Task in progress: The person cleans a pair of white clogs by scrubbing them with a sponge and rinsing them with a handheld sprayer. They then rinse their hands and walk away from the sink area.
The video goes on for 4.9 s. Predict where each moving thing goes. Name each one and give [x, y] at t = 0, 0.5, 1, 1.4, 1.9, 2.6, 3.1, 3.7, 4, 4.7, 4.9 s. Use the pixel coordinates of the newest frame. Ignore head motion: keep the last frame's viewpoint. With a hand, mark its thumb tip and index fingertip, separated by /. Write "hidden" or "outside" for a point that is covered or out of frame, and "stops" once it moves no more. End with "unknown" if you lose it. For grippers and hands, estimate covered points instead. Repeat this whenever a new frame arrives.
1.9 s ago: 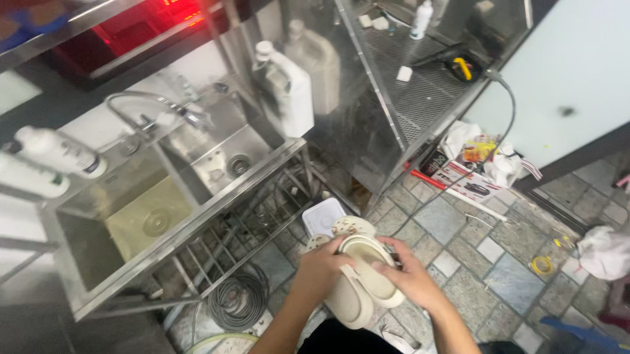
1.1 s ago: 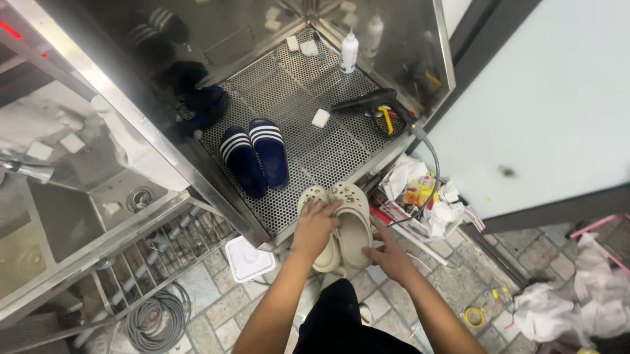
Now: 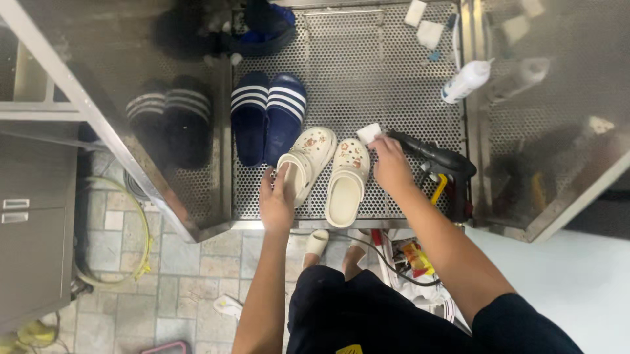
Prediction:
white clog with charms: [306, 164] [319, 169] stops
white clog with charms: [348, 182] [357, 180] [366, 173] [365, 162] [373, 160] [378, 150] [377, 155] [370, 166] outside stops
small white sponge: [369, 134] [380, 135] [399, 170] [393, 147] [382, 158] [361, 174] [430, 124] [408, 158] [391, 178] [201, 284] [209, 250]
left hand: [288, 188]/[285, 165] [364, 223]/[339, 186] [351, 201]/[337, 184] [357, 205]/[346, 185] [362, 201]/[350, 188] [364, 195]/[351, 169] [370, 196]/[347, 174] [367, 209]/[341, 190] [338, 229]/[326, 220] outside outside
right hand: [380, 162]/[373, 148] [377, 144]/[378, 130] [389, 177]/[394, 164] [386, 158]/[388, 146] [377, 173]/[376, 163] [365, 190]/[361, 180] [431, 131]/[437, 122] [419, 146]/[403, 149] [406, 173]/[386, 164] [170, 288]/[172, 305] [184, 252]/[187, 269]

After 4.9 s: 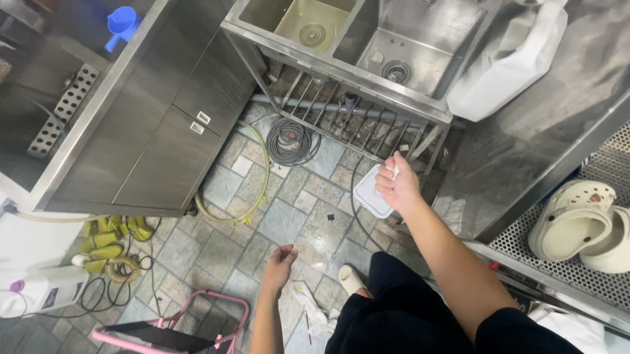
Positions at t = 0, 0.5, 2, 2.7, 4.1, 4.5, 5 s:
small white sponge: [394, 172] [423, 86] [409, 14] [414, 18] [406, 116] [412, 250] [576, 286]
left hand: [295, 253]/[292, 249] [298, 160]/[296, 159] outside outside outside [397, 186]/[399, 188] [548, 242]/[554, 231]
right hand: [398, 154]/[394, 169] [439, 74]/[426, 76] [424, 5]/[420, 0] [432, 7]/[422, 10] [418, 117]/[410, 110] [420, 256]/[415, 253] [586, 294]/[588, 293]

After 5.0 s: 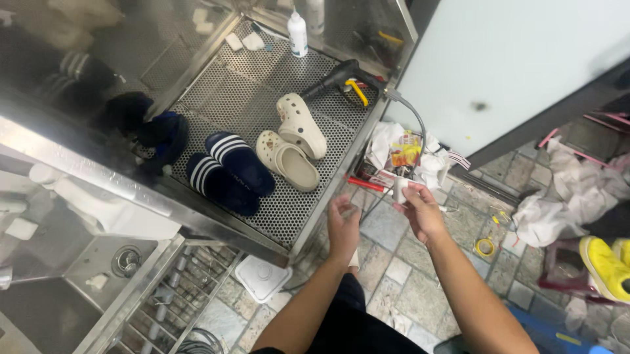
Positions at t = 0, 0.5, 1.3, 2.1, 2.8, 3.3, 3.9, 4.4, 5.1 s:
white clog with charms: [301, 126] [299, 94] [309, 76] [312, 80] [310, 72] [310, 76] [308, 71] [309, 67] [307, 63]
small white sponge: [401, 190] [345, 96] [317, 73] [320, 69] [325, 83] [316, 66] [316, 63] [320, 59] [320, 58]
left hand: [359, 208]/[349, 195] [341, 112]/[307, 101] [340, 104]/[311, 101] [343, 109]/[316, 104] [342, 103]/[316, 99] [341, 107]/[315, 100] [340, 101]/[313, 96] [337, 91]/[319, 91] [334, 77]/[315, 76]
right hand: [408, 188]/[407, 182] [346, 103]/[343, 92] [326, 79]/[316, 75] [326, 77]/[321, 70] [330, 86]/[325, 81] [326, 74]/[321, 70] [325, 70]/[318, 69] [322, 68]/[314, 61] [320, 60]/[314, 57]

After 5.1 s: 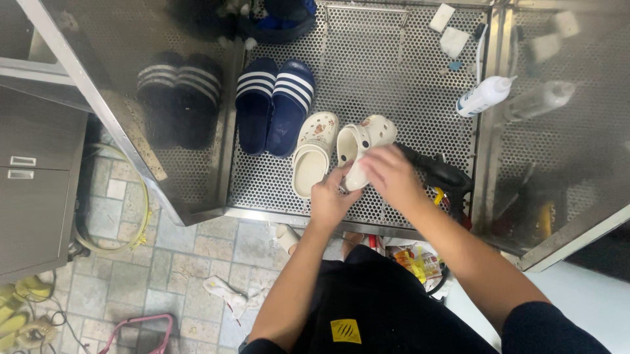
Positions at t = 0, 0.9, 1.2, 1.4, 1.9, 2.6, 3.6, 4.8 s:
white clog with charms: [364, 148] [366, 144] [369, 140] [372, 139] [374, 139] [380, 144] [380, 147] [351, 183]
small white sponge: [365, 164] [358, 169] [353, 173] [359, 163] [375, 157] [401, 145] [407, 156] [376, 162]
left hand: [361, 185]/[350, 165] [363, 182]/[354, 159] [363, 181]/[355, 157] [363, 177]/[358, 152] [376, 176]/[371, 155] [378, 179]/[381, 158] [387, 176]/[378, 135] [348, 211]/[326, 172]
right hand: [363, 165]/[362, 157] [374, 163]/[365, 160] [369, 172]/[360, 168] [369, 167]/[362, 163] [375, 168]/[377, 161] [403, 149]/[404, 145] [412, 157]/[413, 154] [370, 174]/[372, 168]

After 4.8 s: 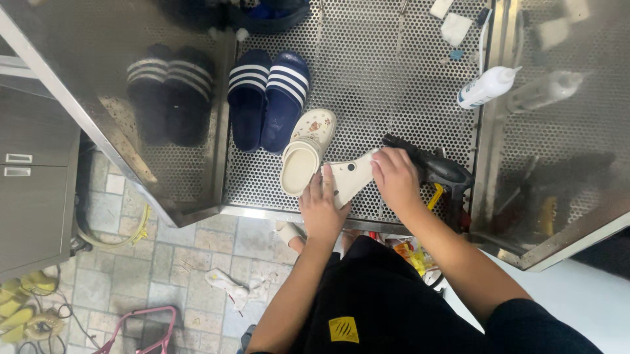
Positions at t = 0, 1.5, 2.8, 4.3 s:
white clog with charms: [350, 177] [354, 178] [351, 177] [347, 199]
small white sponge: [376, 155] [379, 156] [372, 167] [382, 182]
left hand: [348, 205]/[325, 166] [349, 210]/[346, 167] [353, 207]/[346, 164] [346, 219]/[343, 177]
right hand: [369, 168]/[372, 162] [372, 164]/[375, 160] [370, 173]/[372, 165] [382, 187]/[385, 182]

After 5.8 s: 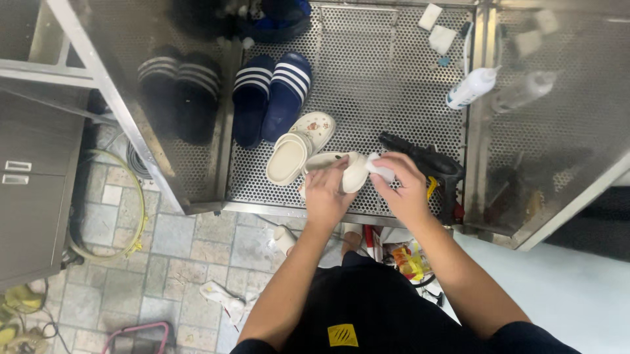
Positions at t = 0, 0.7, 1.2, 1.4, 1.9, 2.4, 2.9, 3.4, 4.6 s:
white clog with charms: [337, 171] [334, 179] [353, 163] [351, 164] [356, 169] [355, 168] [355, 167] [356, 167] [348, 179]
small white sponge: [379, 167] [377, 179] [369, 182] [360, 183] [363, 198] [358, 183] hidden hidden [366, 182]
left hand: [357, 191]/[347, 169] [360, 201]/[357, 176] [343, 209]/[358, 196] [324, 190]/[336, 169] [344, 200]/[359, 153] [347, 199]/[358, 153] [348, 199]/[359, 153] [356, 187]/[360, 154] [341, 219]/[325, 204]
right hand: [375, 177]/[378, 164] [373, 184]/[376, 177] [365, 194]/[365, 181] [359, 195]/[360, 180] [370, 216]/[364, 198] [361, 198]/[358, 183] [356, 189]/[353, 179] [364, 195]/[358, 183] [365, 189]/[366, 180]

